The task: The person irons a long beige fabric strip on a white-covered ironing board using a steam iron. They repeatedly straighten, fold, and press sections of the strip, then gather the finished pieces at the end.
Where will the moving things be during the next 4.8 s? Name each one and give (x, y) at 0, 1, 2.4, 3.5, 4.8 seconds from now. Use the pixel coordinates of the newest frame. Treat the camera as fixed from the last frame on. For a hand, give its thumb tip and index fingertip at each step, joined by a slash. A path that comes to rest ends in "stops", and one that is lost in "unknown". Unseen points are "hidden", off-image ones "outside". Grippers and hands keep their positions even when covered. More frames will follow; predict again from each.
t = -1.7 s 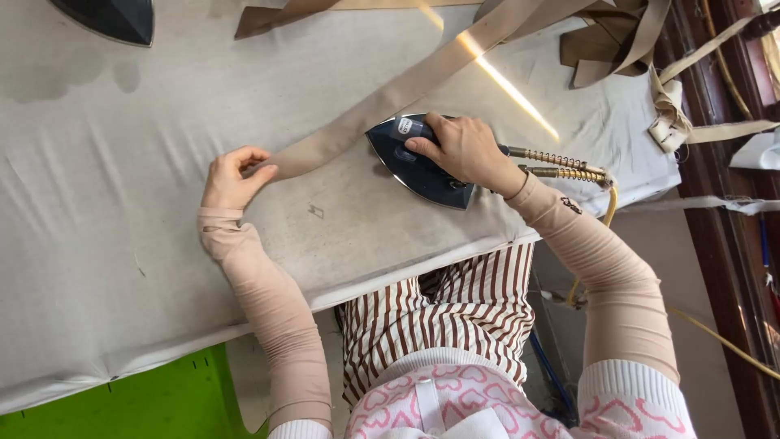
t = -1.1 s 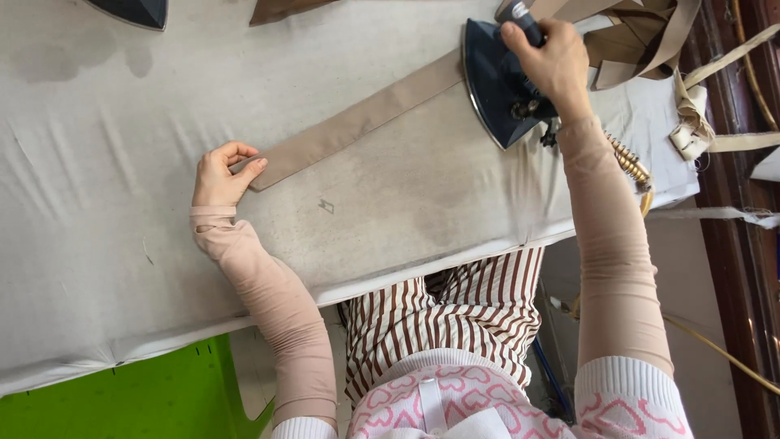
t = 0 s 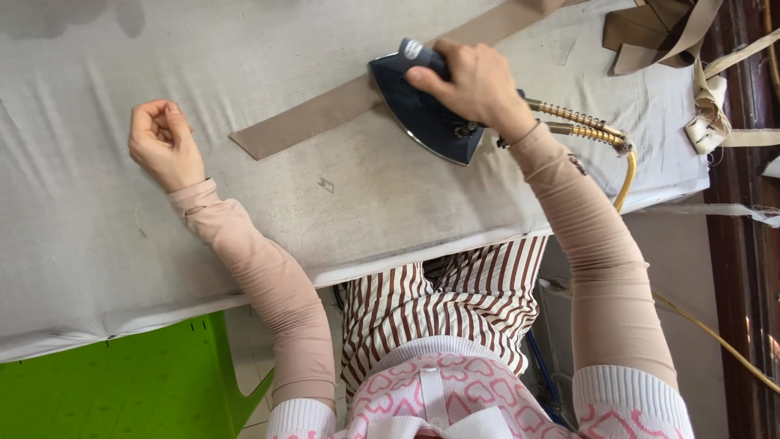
dark blue steam iron: (429, 104) (486, 62) (257, 138) (486, 112) (350, 113)
left hand: (168, 108)/(174, 111) (142, 108)/(150, 110) (7, 217)/(20, 204) (36, 175)/(48, 167) (36, 201)/(21, 186)
right hand: (407, 70)/(436, 67) (469, 13)/outside (193, 135)/(231, 100) (488, 91)/(503, 81) (305, 100)/(343, 70)

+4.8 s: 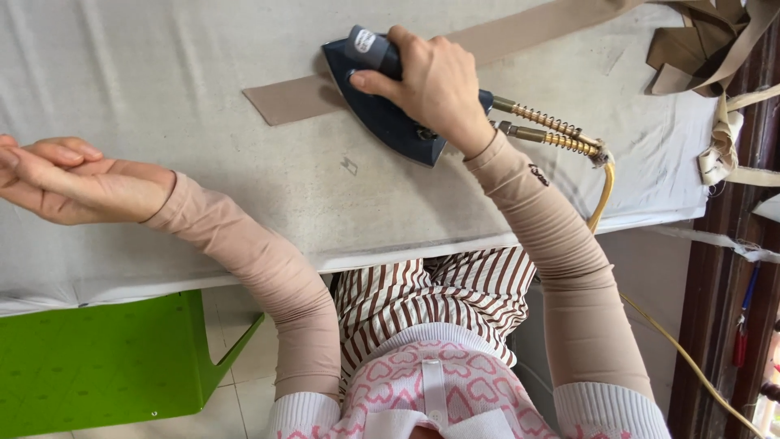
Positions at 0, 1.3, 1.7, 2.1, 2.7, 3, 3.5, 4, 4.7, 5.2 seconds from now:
dark blue steam iron: (396, 100) (380, 164) (520, 138) (578, 57) (519, 58) (412, 76) (265, 123) (259, 135) (437, 160) (546, 128)
left hand: (15, 158)/outside (4, 134)/(26, 127) (39, 136)/(71, 157) (53, 150)/(80, 176) (32, 125)/(50, 124) (8, 137)/(33, 139) outside/(1, 141) outside/(9, 137) (62, 95)/(81, 88) (331, 71)/(333, 61)
right hand: (351, 78)/(395, 49) (346, 188)/(368, 141) (523, 131)/(533, 103) outside/(607, 16) (503, 11)/(538, 10) (367, 40)/(411, 18) (192, 117)/(240, 68) (197, 119)/(252, 81) (436, 138)/(451, 120) (567, 72)/(566, 96)

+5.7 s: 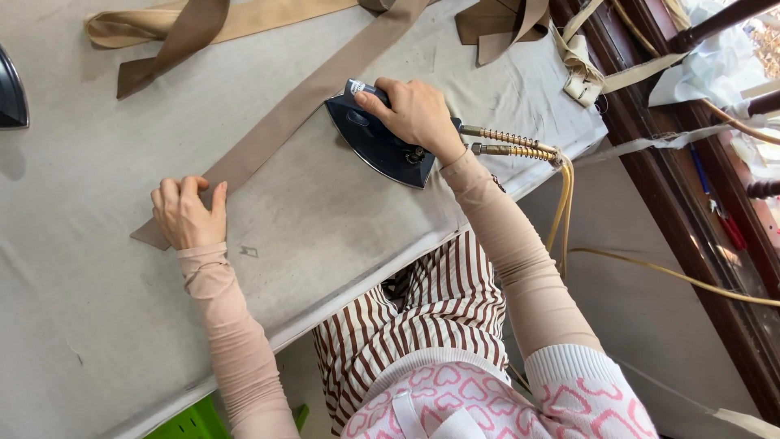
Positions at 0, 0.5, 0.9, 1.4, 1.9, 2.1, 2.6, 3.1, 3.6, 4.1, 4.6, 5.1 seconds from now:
long beige fabric strip: (305, 100) (304, 100) (305, 99) (300, 103) (296, 103) (294, 106) (296, 106) (297, 111) (298, 106) (301, 107) (297, 109) (287, 110)
left hand: (223, 185)/(207, 190) (226, 188)/(206, 184) (227, 187)/(209, 182) (228, 189)/(208, 175) (227, 188)/(203, 171) (228, 188)/(204, 172) (228, 187)/(206, 176) (233, 191)/(218, 184) (229, 176)/(219, 181) (225, 193)/(229, 184) (226, 195)/(241, 192) (210, 194)/(206, 193)

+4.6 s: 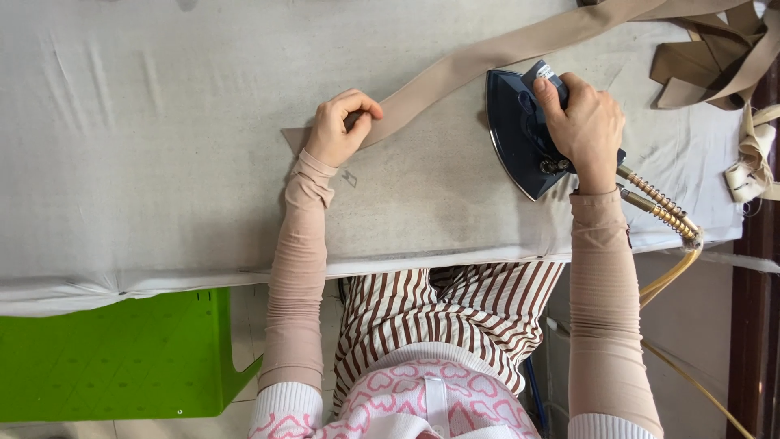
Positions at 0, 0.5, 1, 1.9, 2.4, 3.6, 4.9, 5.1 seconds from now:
left hand: (363, 116)/(379, 120) (359, 109)/(357, 105) (355, 108)/(355, 104) (340, 121)/(346, 108) (342, 117)/(347, 108) (345, 117)/(353, 113) (358, 116)/(375, 110) (357, 112)/(373, 108)

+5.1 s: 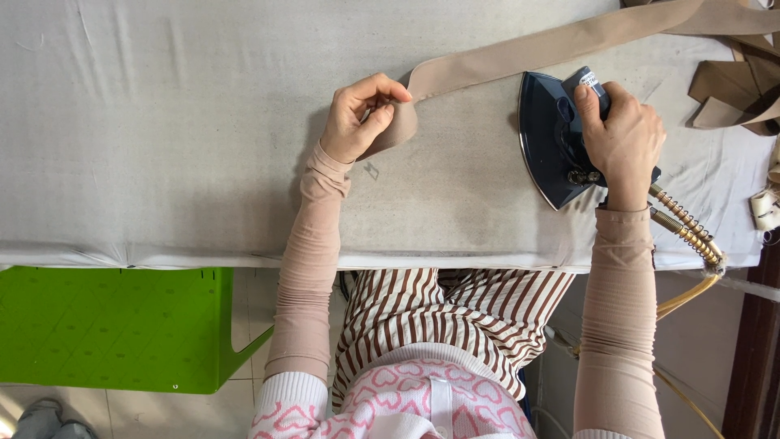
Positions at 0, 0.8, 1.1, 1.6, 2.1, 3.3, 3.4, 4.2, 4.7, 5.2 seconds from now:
dark blue steam iron: (563, 139) (562, 137) (561, 137) (562, 137) (561, 137) (562, 136) (562, 136) (571, 140) (590, 141) (663, 128)
long beige fabric strip: (502, 59) (487, 63) (475, 65) (474, 65) (474, 65) (467, 71) (467, 71) (437, 64) (461, 55) (448, 61)
left hand: (390, 104)/(407, 101) (345, 78)/(350, 74) (350, 77)/(349, 68) (372, 107)/(356, 77) (375, 111)/(360, 96) (355, 97)/(356, 96) (367, 95)/(360, 94) (367, 82)/(360, 59) (362, 85)/(355, 64) (362, 91)/(354, 66)
right hand: (581, 85)/(602, 118) (580, 85)/(602, 118) (581, 85)/(602, 119) (580, 85)/(602, 118) (579, 84)/(601, 119) (581, 84)/(601, 117) (581, 85)/(602, 118) (587, 87)/(604, 115) (600, 89)/(618, 118) (710, 58)/(700, 101)

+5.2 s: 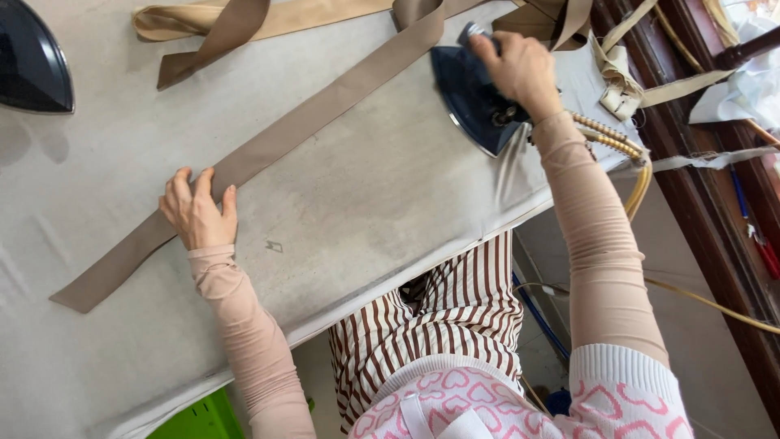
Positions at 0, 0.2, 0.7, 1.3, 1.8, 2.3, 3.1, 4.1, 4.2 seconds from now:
dark blue steam iron: (480, 95) (496, 82) (503, 79) (510, 76) (514, 75) (502, 74) (502, 73) (507, 83) (513, 96)
long beige fabric strip: (311, 117) (315, 114) (325, 107) (325, 107) (325, 107) (321, 123) (340, 107) (377, 130) (375, 133)
dark brown fabric strip: (232, 29) (232, 29) (232, 29) (232, 29) outside (224, 165) (260, 140) (250, 208) (254, 206)
light tan fabric strip: (317, 12) (317, 12) (317, 12) (317, 12) (318, 35) (228, 124) (303, 70) (295, 139) (301, 133)
left hand: (231, 188)/(211, 173) (234, 188)/(217, 173) (245, 173)/(222, 158) (244, 64)/(199, 7) (190, 87)/(176, 73) (64, 331)/outside (227, 185)/(210, 174) (158, 281)/(146, 274) (157, 291)/(147, 285)
right hand: (472, 32)/(494, 61) (497, 16)/(513, 46) (503, 11)/(519, 50) (504, 12)/(516, 40) (503, 13)/(521, 46) (498, 7)/(513, 33) (497, 5)/(517, 16) (499, 20)/(517, 34) (503, 36)/(518, 58)

